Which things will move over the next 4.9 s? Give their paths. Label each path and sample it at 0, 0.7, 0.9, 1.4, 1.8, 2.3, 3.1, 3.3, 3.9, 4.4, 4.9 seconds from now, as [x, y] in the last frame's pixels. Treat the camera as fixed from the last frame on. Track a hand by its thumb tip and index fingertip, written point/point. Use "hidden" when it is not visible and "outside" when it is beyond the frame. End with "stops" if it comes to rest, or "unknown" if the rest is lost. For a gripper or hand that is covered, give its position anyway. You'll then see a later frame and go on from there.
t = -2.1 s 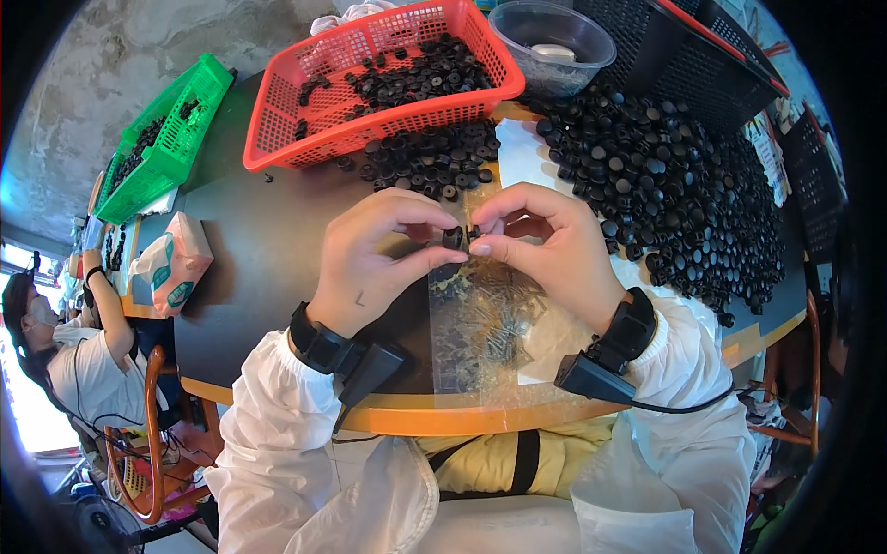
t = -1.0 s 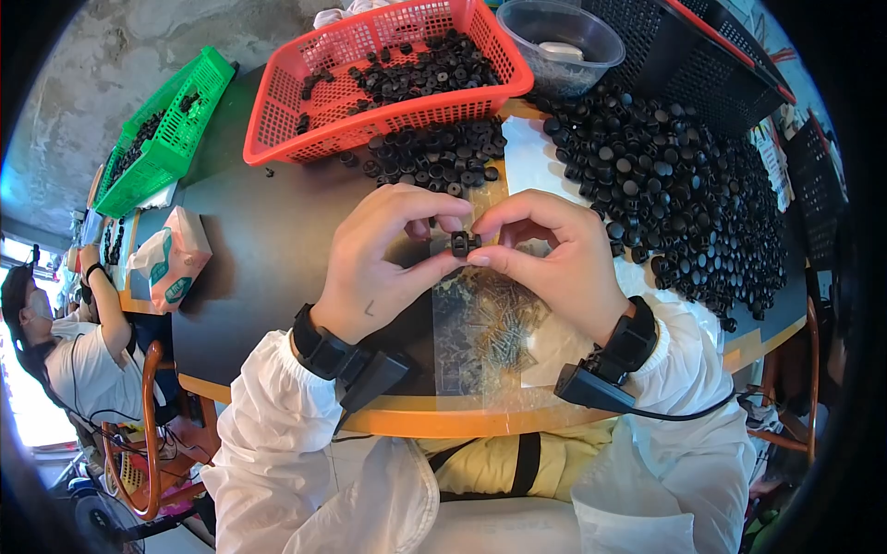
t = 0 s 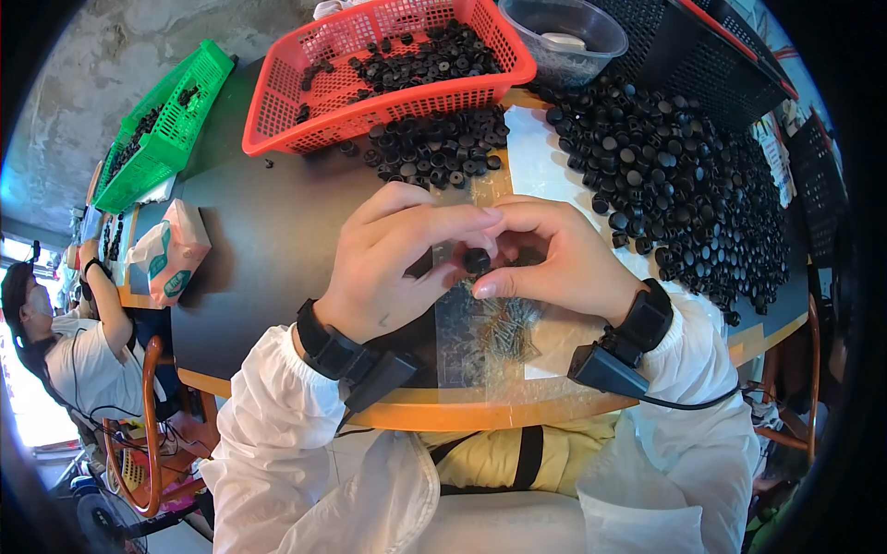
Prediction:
black plastic wheel half: [475, 260] [493, 290] [487, 283] hidden hidden hidden hidden hidden hidden hidden hidden
black plastic cap with pin: [480, 260] [500, 289] [494, 281] hidden hidden hidden hidden hidden hidden hidden hidden
small black plastic cap: hidden hidden hidden hidden hidden [500, 163] [499, 161] [499, 167] [484, 186] [478, 200] [501, 178]
left hand: [459, 267]/[482, 220] [477, 293]/[487, 273] [473, 291]/[487, 261] [462, 230]/[478, 213] [469, 259]/[472, 243] [473, 241]/[477, 222] [465, 216]/[465, 195] [458, 209]/[460, 180] [447, 206]/[445, 174] [458, 211]/[453, 170] [441, 226]/[418, 191]
right hand: [474, 293]/[474, 253] [483, 315]/[501, 292] [485, 304]/[495, 274] [629, 101]/[634, 72] [509, 189]/[502, 158] [513, 175]/[517, 160] [507, 175]/[507, 153] [506, 184]/[506, 162] [494, 194]/[485, 170] [490, 208]/[474, 192] [510, 189]/[494, 164]

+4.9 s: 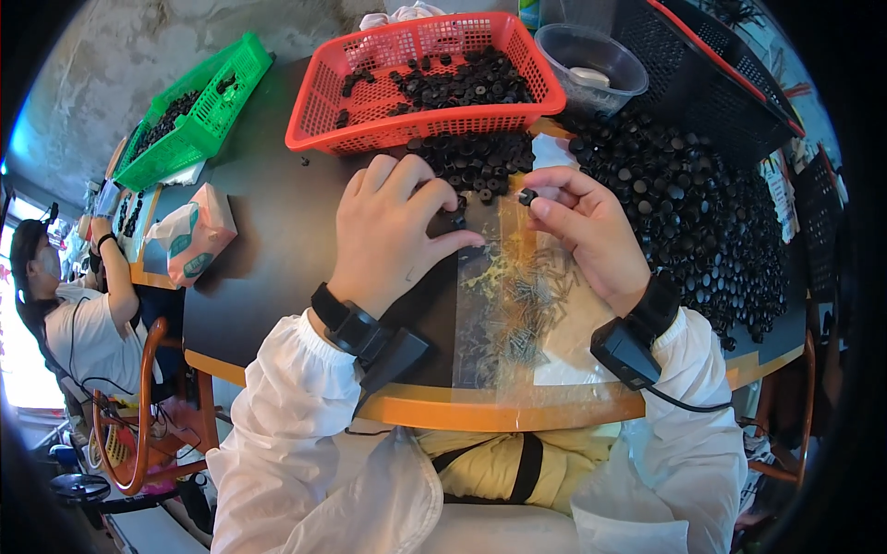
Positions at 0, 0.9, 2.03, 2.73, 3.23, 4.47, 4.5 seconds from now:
small black plastic cap: [527, 197] [505, 222] [504, 220] [505, 219] [505, 221] [501, 236] [500, 236]
black plastic wheel half: hidden [477, 219] [492, 222] [490, 224] [492, 225] [489, 233] [489, 234]
left hand: [467, 236]/[451, 201] [476, 238]/[481, 202] [483, 241]/[490, 203] [485, 242]/[490, 206] [492, 243]/[494, 202] [491, 257]/[478, 193] [490, 257]/[477, 193]
right hand: [534, 207]/[521, 183] [508, 238]/[509, 217] [508, 235]/[507, 211] [510, 234]/[508, 211] [510, 230]/[508, 206] [512, 245]/[506, 220] [512, 246]/[506, 219]

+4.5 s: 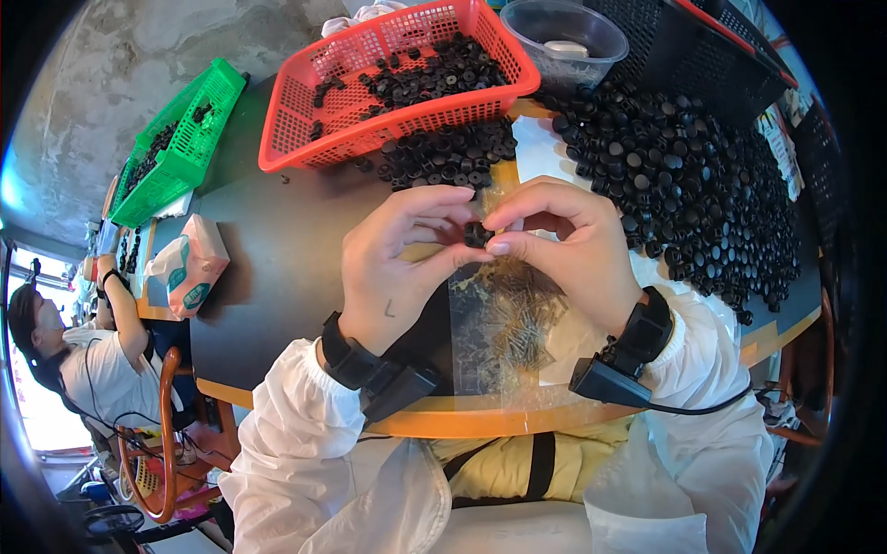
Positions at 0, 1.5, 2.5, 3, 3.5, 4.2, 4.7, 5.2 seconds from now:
small black plastic cap: [486, 235] [524, 295] [666, 104] hidden hidden hidden hidden hidden
black plastic wheel half: [474, 234] [517, 289] hidden hidden hidden hidden hidden hidden
small black plastic cap: hidden hidden hidden hidden [514, 146] [511, 232] [506, 244] [529, 205]
thin metal pin: hidden hidden hidden hidden hidden [494, 237] [497, 244] [518, 203]
left hand: [479, 258]/[456, 192] [521, 302]/[489, 210] [484, 268]/[498, 234] [472, 241]/[474, 224] [470, 262]/[470, 248] [483, 247]/[477, 217] [487, 257]/[469, 223] [462, 235]/[447, 189]
right hand: [499, 244]/[490, 217] [509, 314]/[517, 303] [656, 110]/[664, 93] [527, 155]/[519, 141] [530, 152]/[522, 129] [509, 250]/[511, 220] [509, 260]/[506, 229] [530, 218]/[513, 194]

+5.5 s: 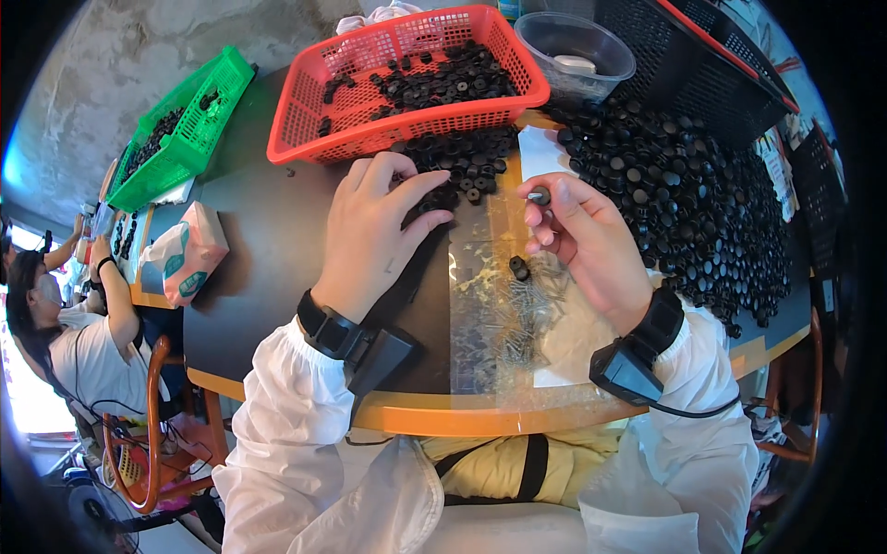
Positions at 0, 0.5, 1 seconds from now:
small black plastic cap: [541, 195] [512, 223] [510, 234]
thin metal pin: [529, 197] [499, 224] [501, 234]
left hand: [438, 218]/[435, 182] [483, 250]/[464, 207] [488, 259]/[469, 214]
right hand: [559, 185]/[520, 190] [516, 237]/[512, 210] [511, 248]/[509, 221]

